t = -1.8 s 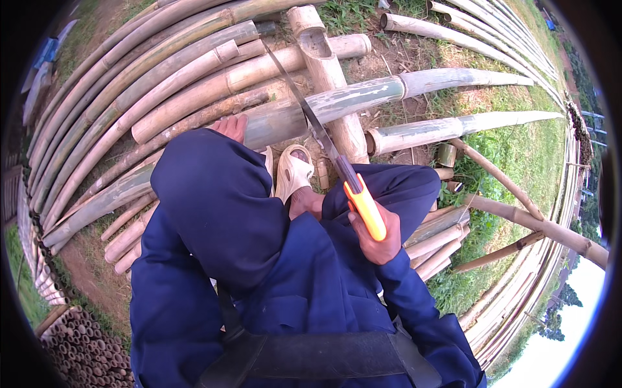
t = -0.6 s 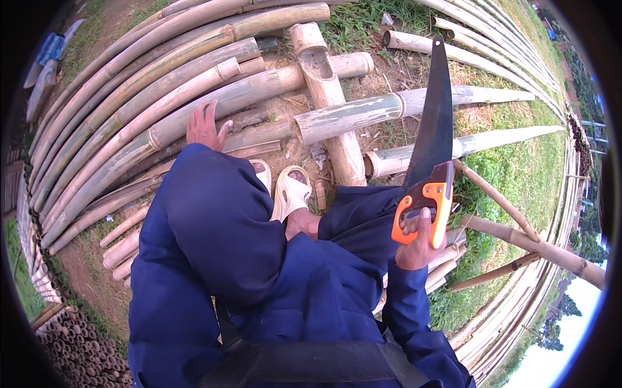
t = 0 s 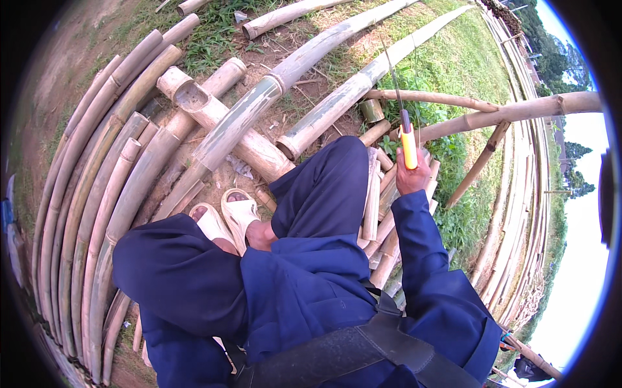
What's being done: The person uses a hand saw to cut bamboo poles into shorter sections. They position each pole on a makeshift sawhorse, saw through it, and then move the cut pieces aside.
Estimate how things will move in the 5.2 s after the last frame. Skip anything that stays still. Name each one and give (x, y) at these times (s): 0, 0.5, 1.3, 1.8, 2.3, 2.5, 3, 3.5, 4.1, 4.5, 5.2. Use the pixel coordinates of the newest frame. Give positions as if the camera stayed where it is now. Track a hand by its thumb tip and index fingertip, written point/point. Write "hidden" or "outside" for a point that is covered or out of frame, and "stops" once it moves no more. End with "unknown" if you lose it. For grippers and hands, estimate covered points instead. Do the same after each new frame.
hand saw with orange handle: (403, 112) (382, 126) (364, 103) (362, 103) (364, 120) (369, 126) (364, 131) (362, 133) (367, 125) (356, 116) (356, 116)
long grey-green bamboo pole: (311, 53) (311, 53) (311, 53) (311, 53) (311, 53) (311, 53) (311, 53) (314, 49) (311, 43) (223, 69) (211, 116)
shorter grey-green bamboo section: (129, 204) (104, 258) (102, 313) (115, 292) (147, 209) stops
thin split bamboo measuring stick: (185, 199) (185, 199) (105, 304) (139, 291) (153, 308) (202, 217) stops
left hand: (168, 227)/(152, 215) (175, 232)/(159, 220) (136, 233)/(117, 231) (173, 223)/(168, 225) (177, 232)/(173, 232) (178, 225)/(174, 225) (142, 92)/(133, 98) (259, 122)/(229, 99) (245, 125)/(222, 106) (125, 217)/(104, 184) (92, 295)/(83, 268)
right hand: (401, 150)/(405, 148) (381, 184)/(386, 174) (340, 188)/(342, 175) (338, 188)/(338, 176) (330, 191)/(331, 177) (339, 193)/(340, 180) (356, 190)/(359, 179) (369, 211)/(372, 202) (371, 195)/(376, 181) (359, 176)/(367, 157) (332, 162)/(338, 141)

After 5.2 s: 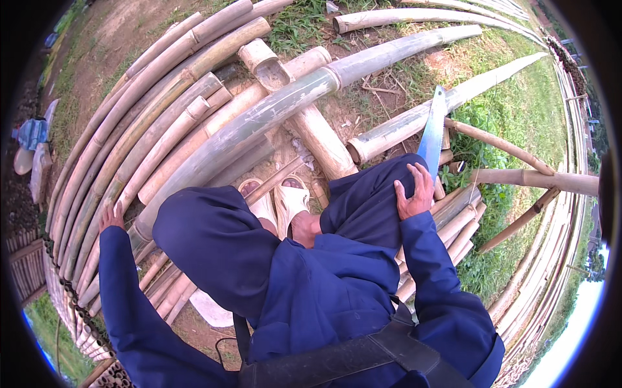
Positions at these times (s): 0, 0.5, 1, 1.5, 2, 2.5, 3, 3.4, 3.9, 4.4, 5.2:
long grey-green bamboo pole: (292, 99) (346, 94) (355, 104) (350, 93) (266, 97) (182, 150) (166, 165) (153, 186) (153, 186) (200, 133) (276, 86)
thin split bamboo measuring stick: (258, 194) (258, 194) (258, 194) (258, 194) (258, 194) (258, 194) (258, 194) (183, 250) (201, 225) (278, 166) (278, 166)
left hand: (115, 229)/(115, 201) (304, 129)/(289, 97) (312, 146)/(300, 115) (314, 139)/(298, 115) (197, 167)/(190, 136) (148, 216)/(126, 193) (203, 172)/(181, 150) (183, 238)/(171, 268) (190, 225)/(170, 249) (250, 105)/(241, 88) (284, 93)/(255, 81)
right hand: (399, 182)/(412, 165) (401, 184)/(415, 167) (399, 181)/(413, 165) (398, 182)/(414, 165) (405, 189)/(417, 172) (360, 168)/(367, 146) (304, 180)/(293, 167) (280, 163)/(276, 158) (308, 144)/(306, 133) (297, 101)/(298, 82) (292, 125)/(318, 98)

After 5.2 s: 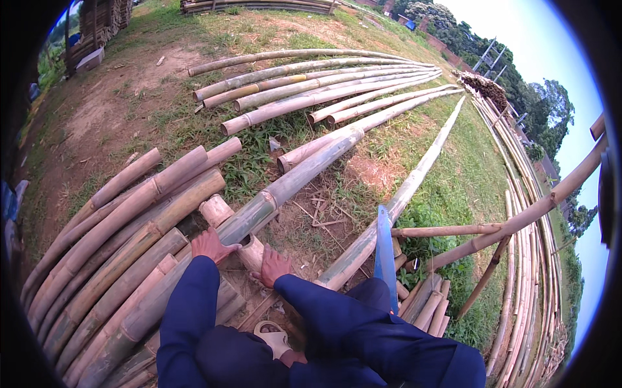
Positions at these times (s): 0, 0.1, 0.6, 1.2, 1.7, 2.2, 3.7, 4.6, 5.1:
long grey-green bamboo pole: (228, 235) (230, 231) (192, 248) (192, 274) (201, 282) (174, 279) (126, 306) (154, 325) (172, 346)
thin split bamboo measuring stick: (255, 315) (255, 315) (255, 315) (241, 315) (236, 311) (237, 316) outside outside (166, 386)
left hand: (239, 247)/(210, 234) (234, 249)/(208, 233) (170, 297)/(150, 274) (158, 317)/(147, 302) (165, 324)/(155, 310) (157, 319)/(137, 317) (145, 286)/(132, 283) (183, 317)/(161, 299) (184, 378)/(161, 369)
right hand: (251, 274)/(269, 244) (250, 273)/(268, 245) (249, 273)/(269, 243) (242, 314)/(243, 300) (245, 307)/(241, 299) (251, 313)/(247, 306) (238, 308)/(233, 304) (238, 314)/(231, 311) (241, 304)/(234, 293)

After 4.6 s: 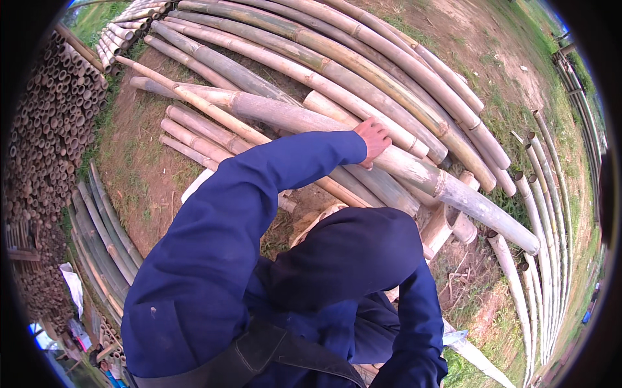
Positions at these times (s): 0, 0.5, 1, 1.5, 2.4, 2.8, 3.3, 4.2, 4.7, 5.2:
long grey-green bamboo pole: (335, 130) (328, 156) (308, 185) (288, 181) (299, 199) (281, 180) (289, 198) (289, 197) (289, 201) (289, 196)
thin split bamboo measuring stick: (267, 142) (297, 153) (302, 167) (303, 168) (296, 171) (299, 171) (302, 185) (304, 187) (290, 182) (291, 179)
left hand: (368, 167)/(382, 142) (306, 173)/(306, 144) (309, 184)/(304, 161) (351, 204)/(352, 192) (342, 207)/(350, 193) (345, 206)/(353, 195) (341, 201)/(339, 197) (346, 205)/(343, 197) (260, 176)/(245, 182) (270, 153)/(249, 172)
right hand: (387, 225)/(387, 217) (411, 233)/(419, 224) (416, 240)/(418, 224) (448, 269)/(453, 250) (445, 267)/(448, 250) (446, 269)/(449, 252) (433, 272)/(437, 258) (381, 250)/(389, 225) (384, 253)/(390, 236) (382, 251)/(387, 237)

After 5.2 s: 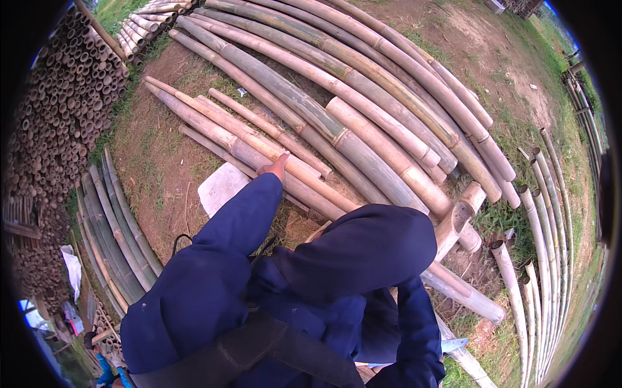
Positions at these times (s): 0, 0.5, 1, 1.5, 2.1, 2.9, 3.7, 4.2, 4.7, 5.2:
hand saw with orange handle: (450, 345) (450, 345) (450, 345) (450, 345) (450, 345) (450, 345) (450, 345) (450, 345) (437, 356) (426, 354)
long grey-green bamboo pole: (306, 194) (301, 191) (324, 133) (340, 108) (350, 110) (354, 111) (404, 154) (408, 162) (427, 182) (431, 189)
thin split bamboo measuring stick: (309, 178) (301, 175) (324, 114) (339, 89) (354, 96) (360, 99) (411, 145) (416, 152) (438, 177) (440, 179)
left hand: (291, 152)/(267, 169) (286, 154)/(275, 163) (302, 92)/(285, 109) (326, 72)/(294, 72) (396, 141)/(392, 123) (397, 144)/(395, 126) (397, 166)/(411, 138) (414, 165)/(428, 139) (428, 194)/(454, 171) (434, 206)/(456, 185)
right hand: (392, 254)/(397, 240) (394, 249)/(397, 238) (414, 202)/(423, 186) (402, 183)/(415, 155) (414, 164)/(421, 152) (416, 160)/(421, 149) (418, 166)/(434, 150) (410, 357)/(417, 358) (367, 345)/(375, 349) (348, 343)/(356, 343)

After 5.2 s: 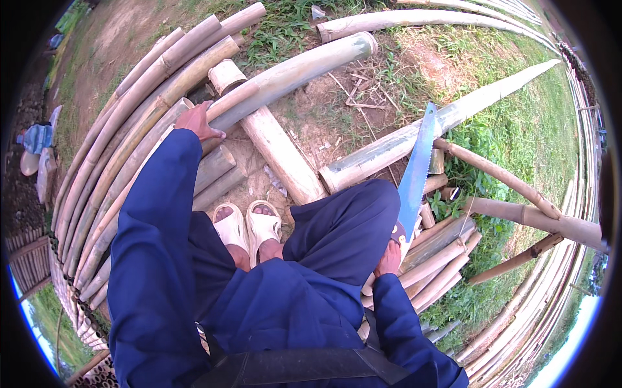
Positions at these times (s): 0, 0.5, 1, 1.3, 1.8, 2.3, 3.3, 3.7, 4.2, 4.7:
hand saw with orange handle: (413, 184) (422, 199) (300, 133) (288, 126) (282, 116) (283, 107) (303, 107) (294, 104) (286, 101) (271, 85)
long grey-green bamboo pole: (204, 138) (203, 137) (203, 131) (203, 129) (204, 131) (205, 132) (205, 126) (204, 126) (203, 126) (183, 140)
thin split bamboo measuring stick: (194, 126) (192, 129) (189, 132) (189, 131) (190, 132) (189, 131) (191, 125) (190, 126) (189, 126) (182, 166)
left hand: (223, 136)/(211, 101) (221, 133)/(211, 104) (243, 121)/(227, 84) (253, 111)/(232, 82) (251, 104)/(232, 81) (254, 106)/(230, 80) (249, 109)/(236, 78) (251, 104)/(234, 77) (250, 104)/(234, 81) (260, 130)/(243, 95)
right hand: (378, 249)/(383, 239) (408, 252)/(415, 246) (372, 217)/(380, 203) (347, 203)/(352, 190) (356, 200)/(359, 189) (355, 197)/(357, 186) (357, 198)/(358, 187) (358, 201)/(359, 188) (339, 181)/(341, 173) (324, 143)/(328, 145)

